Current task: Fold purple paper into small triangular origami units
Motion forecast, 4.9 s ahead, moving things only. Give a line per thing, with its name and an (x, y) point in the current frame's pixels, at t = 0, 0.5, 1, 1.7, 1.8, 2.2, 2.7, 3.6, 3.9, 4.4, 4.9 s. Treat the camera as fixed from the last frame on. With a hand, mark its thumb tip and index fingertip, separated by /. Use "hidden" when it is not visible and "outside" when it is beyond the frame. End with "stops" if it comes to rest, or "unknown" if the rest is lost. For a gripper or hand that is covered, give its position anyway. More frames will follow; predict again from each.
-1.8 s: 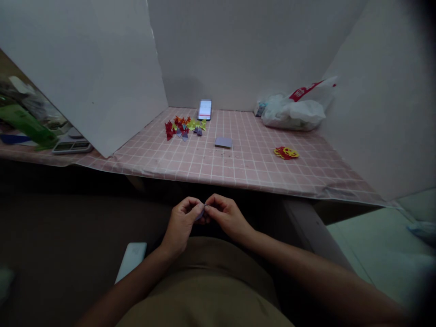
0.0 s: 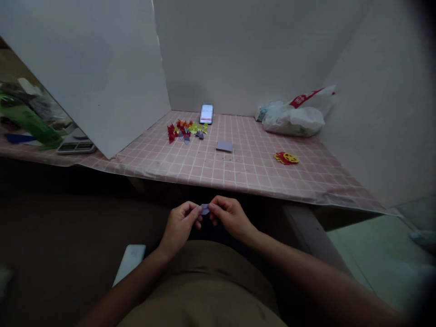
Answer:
left hand: (203, 207)/(202, 215) (204, 208)/(203, 207) (202, 210)/(199, 203) (199, 209)/(199, 207) (199, 209)/(198, 207) (200, 210)/(199, 210) (201, 211)/(200, 212) (204, 210)/(203, 214) (202, 208)/(201, 215) (206, 208)/(206, 212) (212, 203)/(206, 213)
right hand: (206, 206)/(211, 215) (207, 205)/(211, 212) (208, 203)/(210, 211) (206, 206)/(210, 214) (206, 206)/(209, 214) (204, 210)/(207, 214) (204, 213)/(205, 219) (206, 209)/(209, 217) (204, 208)/(207, 213) (209, 208)/(210, 216) (211, 198)/(217, 206)

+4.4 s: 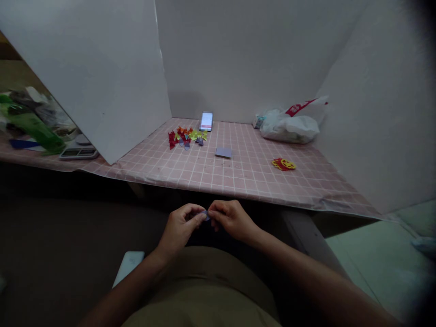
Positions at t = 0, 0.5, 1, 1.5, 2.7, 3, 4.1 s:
small folded purple origami paper: (207, 215) (210, 211) (214, 204) (214, 193) (213, 195) stops
left hand: (205, 214)/(205, 217) (211, 208)/(205, 218) (216, 202)/(213, 214) (215, 192)/(213, 198) (219, 202)/(211, 202) (219, 205)/(210, 204) (214, 203)/(215, 202)
right hand: (208, 213)/(209, 221) (210, 203)/(216, 212) (213, 197)/(217, 207) (217, 196)/(219, 198) (216, 198)/(218, 203) (216, 200)/(216, 204) (217, 203)/(218, 207)

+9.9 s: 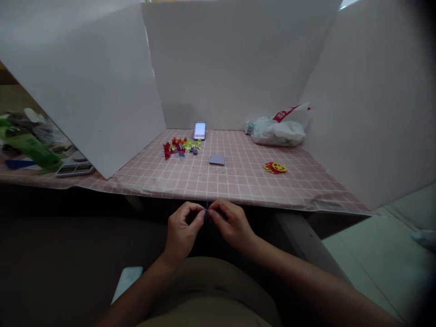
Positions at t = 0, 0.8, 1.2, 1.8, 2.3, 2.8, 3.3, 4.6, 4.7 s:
left hand: (203, 211)/(204, 213) (211, 216)/(205, 213) (211, 215)/(211, 215) (204, 216)/(205, 220) (204, 216)/(205, 218) (206, 219)/(204, 218) (208, 220)/(205, 215) (202, 217)/(203, 221) (202, 218)/(203, 221)

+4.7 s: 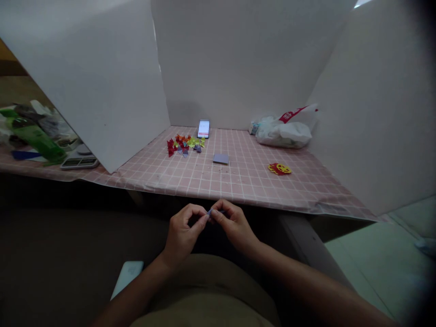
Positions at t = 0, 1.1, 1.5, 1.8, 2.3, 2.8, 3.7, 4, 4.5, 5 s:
left hand: (206, 216)/(206, 219) (203, 210)/(203, 218) (206, 210)/(206, 218) (208, 213)/(204, 212) (207, 216)/(207, 214) (207, 215)/(207, 213) (202, 214)/(201, 212) (204, 214)/(205, 215) stops
right hand: (211, 211)/(212, 217) (215, 201)/(211, 207) (207, 212)/(208, 215) (210, 214)/(212, 220) (210, 216)/(212, 222) (210, 215)/(211, 217) (210, 213)/(210, 215) (210, 214)/(212, 220) (210, 210)/(211, 218) (208, 215)/(209, 218)

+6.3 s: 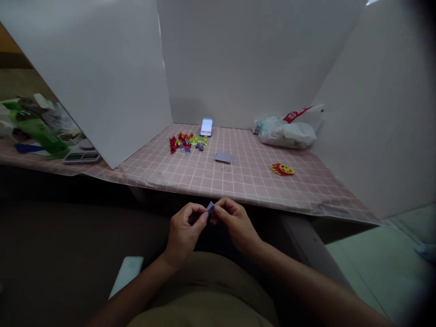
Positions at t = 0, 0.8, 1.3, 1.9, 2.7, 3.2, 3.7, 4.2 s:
small folded purple origami paper: (211, 208) (214, 209) (210, 211) (209, 213) (211, 219) (208, 216) (213, 206) hidden
left hand: (206, 213)/(207, 214) (212, 217)/(209, 210) (207, 214)/(207, 214) (207, 215)/(206, 217) (210, 214)/(208, 223) (204, 211)/(202, 221) (217, 207)/(213, 211) (217, 211)/(216, 218)
right hand: (213, 207)/(215, 213) (217, 205)/(219, 214) (211, 210)/(213, 216) (209, 213)/(212, 217) (211, 211)/(217, 222) (203, 219)/(209, 223) (215, 205)/(215, 218) (211, 208)/(215, 211)

